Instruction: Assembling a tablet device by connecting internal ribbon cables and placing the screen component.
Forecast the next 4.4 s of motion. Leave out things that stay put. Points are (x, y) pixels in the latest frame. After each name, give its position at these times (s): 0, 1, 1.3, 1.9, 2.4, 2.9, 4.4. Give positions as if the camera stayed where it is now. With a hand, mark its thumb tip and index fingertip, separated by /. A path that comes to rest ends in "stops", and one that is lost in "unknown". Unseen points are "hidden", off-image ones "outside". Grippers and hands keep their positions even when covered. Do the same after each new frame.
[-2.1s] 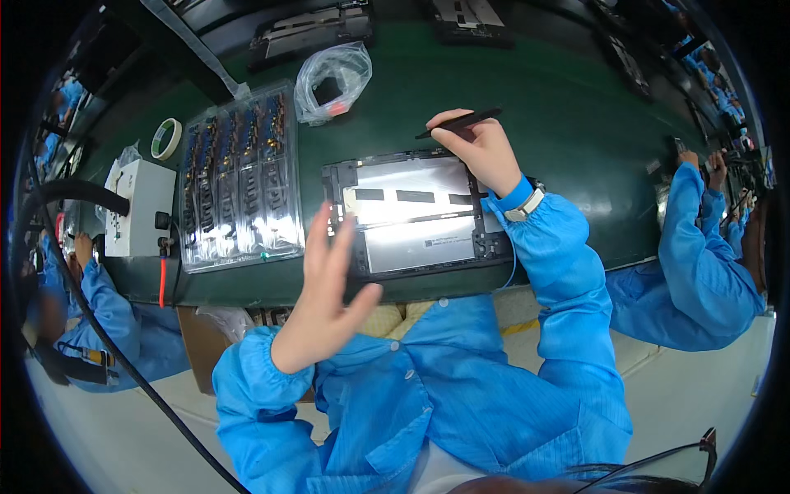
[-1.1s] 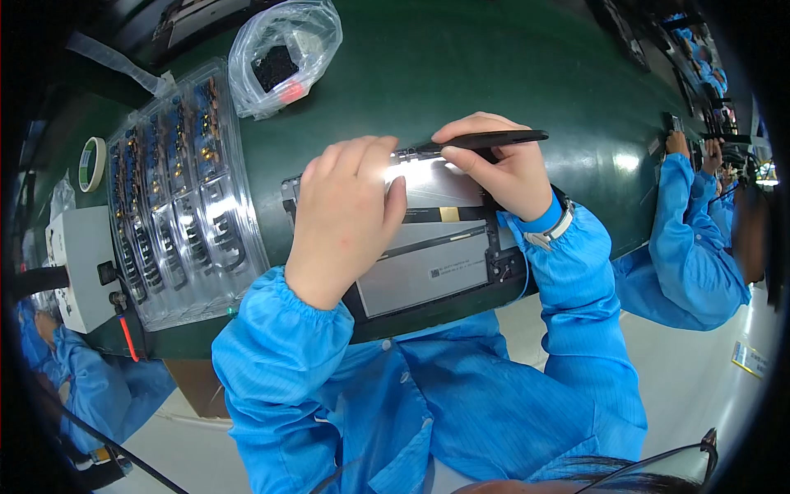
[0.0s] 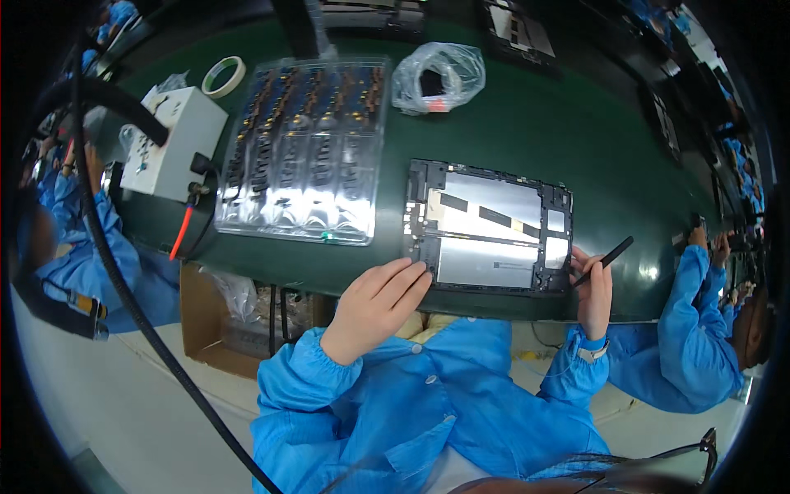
black tweezers: (605, 261) (622, 294) (614, 295) (547, 288) (526, 286) (501, 334) (551, 313)
black ribbon cable with small circuit board: hidden hidden (257, 118) (344, 155) (494, 235) (514, 265) (506, 279)
left hand: (410, 295)/(422, 276) (265, 119)/(260, 114) (260, 113)/(257, 108) (355, 241)/(380, 240) (479, 296)/(491, 283) (478, 291)/(500, 283) (478, 276)/(494, 262)
right hand: (598, 260)/(585, 268) (608, 292)/(612, 271) (600, 293)/(602, 273) (509, 282)/(481, 269) (479, 276)/(472, 258) (491, 301)/(492, 283) (500, 313)/(509, 281)

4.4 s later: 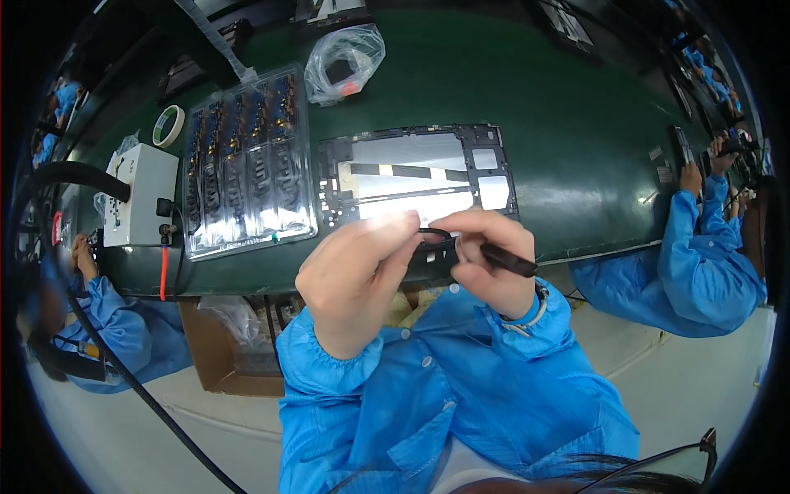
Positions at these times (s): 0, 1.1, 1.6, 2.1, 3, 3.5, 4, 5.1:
black tweezers: (500, 257) (515, 314) (530, 284) (581, 203) (433, 188) (434, 190) (520, 121) (534, 120)
open tablet screen assembly: (417, 185) (417, 185) (417, 185) (429, 189) (414, 204) (413, 204) (425, 200) (427, 200)
black ribbon cable with small circuit board: (434, 232) (454, 261) (469, 232) (509, 198) (441, 133) (442, 132) (456, 131) (464, 141)
left hand: (403, 237)/(407, 217) (265, 244)/(262, 230) (268, 245)/(270, 234) (393, 141)/(393, 115) (406, 162)/(395, 101) (409, 163)/(415, 101) (400, 167)/(421, 130) (388, 168)/(415, 150)
right hand: (445, 270)/(440, 234) (456, 266)/(460, 256) (472, 238)/(476, 226) (522, 171)/(524, 155) (440, 164)/(426, 146) (439, 164)/(426, 148) (500, 117)/(494, 104) (505, 134)/(494, 123)

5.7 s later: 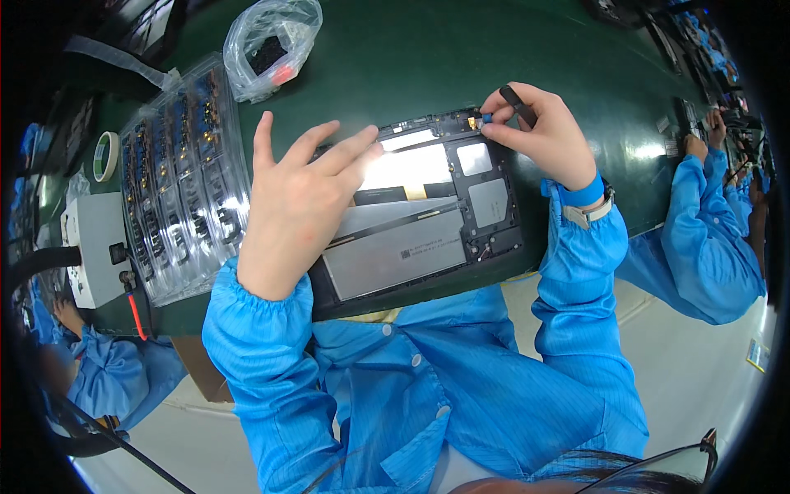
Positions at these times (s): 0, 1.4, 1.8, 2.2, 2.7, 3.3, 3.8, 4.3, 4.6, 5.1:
black tweezers: (520, 107) (494, 102) (542, 100) (404, 159) (424, 146) (475, 150) (541, 160) (418, 183) (534, 214) (554, 105)
open tablet screen assembly: (397, 210) (405, 206) (418, 205) (376, 212) (375, 222) (475, 272) (413, 238) (385, 221) (391, 217) (487, 149)
black ribbon cable with small circuit board: (438, 132) (437, 125) (440, 129) hidden hidden hidden hidden hidden (438, 137) (522, 87)
left hand: (339, 181)/(373, 147) (375, 157)/(396, 157) (365, 215)/(376, 187) (391, 308)/(414, 274) (424, 272)/(430, 248) (487, 316)/(529, 298) (503, 292)/(502, 250) (408, 357)/(423, 324) (325, 310)/(297, 278) (420, 223)/(381, 157)
right hand: (485, 129)/(484, 109) (476, 123)/(476, 104) (515, 92)/(513, 70) (419, 146)/(375, 124) (439, 149)/(396, 125) (573, 61)/outside (523, 142)/(484, 58) (444, 171)/(402, 131) (521, 222)/(528, 181) (502, 207)/(491, 169)

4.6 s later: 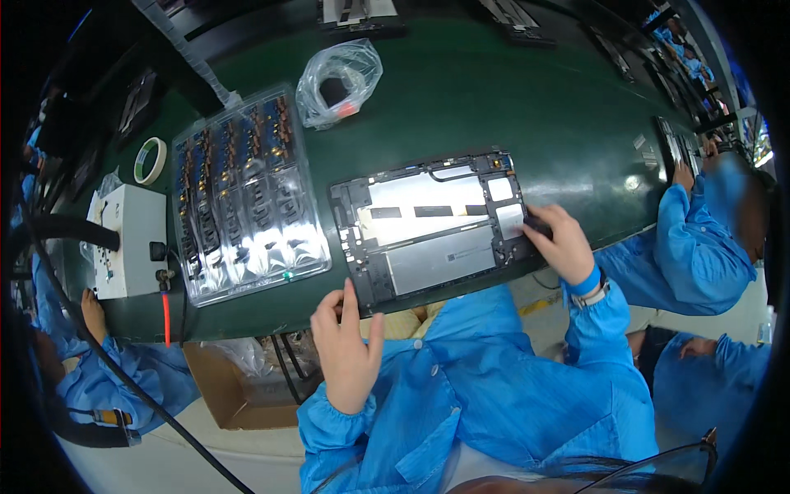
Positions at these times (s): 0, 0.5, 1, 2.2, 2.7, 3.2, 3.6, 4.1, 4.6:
black tweezers: (538, 225) (544, 137) (540, 65) hidden hidden hidden hidden (537, 224) (472, 47)
open tablet screen assembly: (430, 230) (497, 173) (481, 128) (460, 39) (447, 22) (414, 19) stops
open tablet screen assembly: (513, 17) (513, 17) (513, 17) (594, 121) (558, 185) (493, 160) (463, 175) (434, 211) (423, 223)
black ribbon cable with small circuit board: (463, 165) (520, 124) (495, 86) hidden hidden hidden hidden hidden hidden
left hand: (371, 315)/(347, 286) (452, 235)/(421, 182) (480, 197)/(494, 153) (456, 63)/(459, 52) (442, 42)/(446, 32) (440, 251)/(430, 208) (421, 293)/(389, 250) (399, 269)/(358, 223) (386, 140)/(349, 111)
right hand: (529, 232)/(531, 199) (513, 223)/(503, 190) (531, 49)/(513, 53) (626, 222)/(617, 202) (590, 257)/(584, 246) (468, 251)/(459, 244) (532, 133)/(517, 115) (538, 220)/(531, 211) (421, 47)/(401, 71)

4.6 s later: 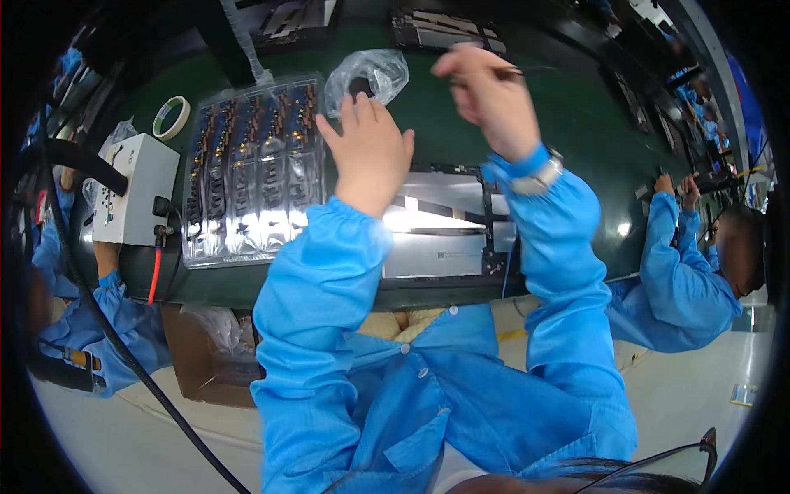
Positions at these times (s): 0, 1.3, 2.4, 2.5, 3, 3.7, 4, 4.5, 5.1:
black tweezers: (509, 72) (397, 78) (254, 325) (242, 327) (135, 353) (460, 323) (561, 172) (481, 187) (482, 163)
tiny black component: hidden hidden (202, 334) (196, 338) (134, 390) hidden hidden hidden hidden
left hand: (409, 139)/(381, 105) (393, 138)/(379, 122) (151, 329)/(146, 259) (147, 333)/(141, 265) (144, 390)/(128, 363) (233, 300)/(218, 245) (421, 193)/(417, 160) (428, 215)/(427, 178) (422, 199)/(420, 165)
right hand: (464, 61)/(440, 79) (379, 92)/(374, 84) (238, 343)/(210, 324) (228, 344)/(202, 326) (134, 380)/(133, 373) (433, 337)/(424, 318) (535, 177)/(526, 162) (462, 198)/(453, 181) (459, 174)/(451, 162)

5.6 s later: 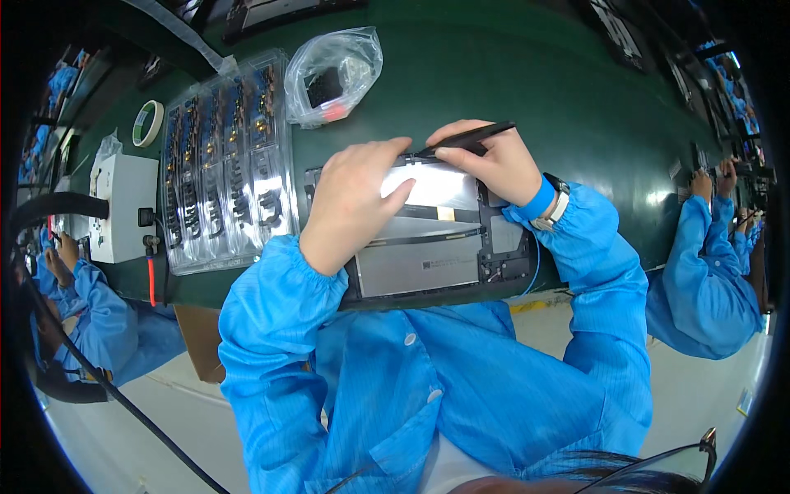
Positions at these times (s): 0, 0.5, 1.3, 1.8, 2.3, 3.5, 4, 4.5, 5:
black tweezers: (467, 137) (473, 140) (473, 139) (500, 107) hidden (471, 128) (487, 149) (479, 165) (448, 240)
open tablet screen assembly: (422, 230) (414, 222) (416, 223) (407, 239) stops
black ribbon cable with small circuit board: hidden hidden hidden hidden (183, 147) (357, 168) (403, 124) (386, 102) (390, 145)
left hand: (406, 180)/(403, 142) (400, 184)/(400, 129) (404, 183)/(400, 122) (300, 210)/(296, 181) (178, 141)/(180, 131) (353, 237)/(387, 226) (383, 148)/(389, 103) (380, 153)/(376, 117) (339, 184)/(357, 155)
right hand: (441, 153)/(430, 141) (447, 154)/(437, 141) (446, 154)/(436, 137) (474, 123)/(457, 123) (678, 140)/(664, 133) (421, 160)/(366, 181) (410, 159)/(391, 130) (404, 173)/(391, 140) (402, 203)/(386, 177)

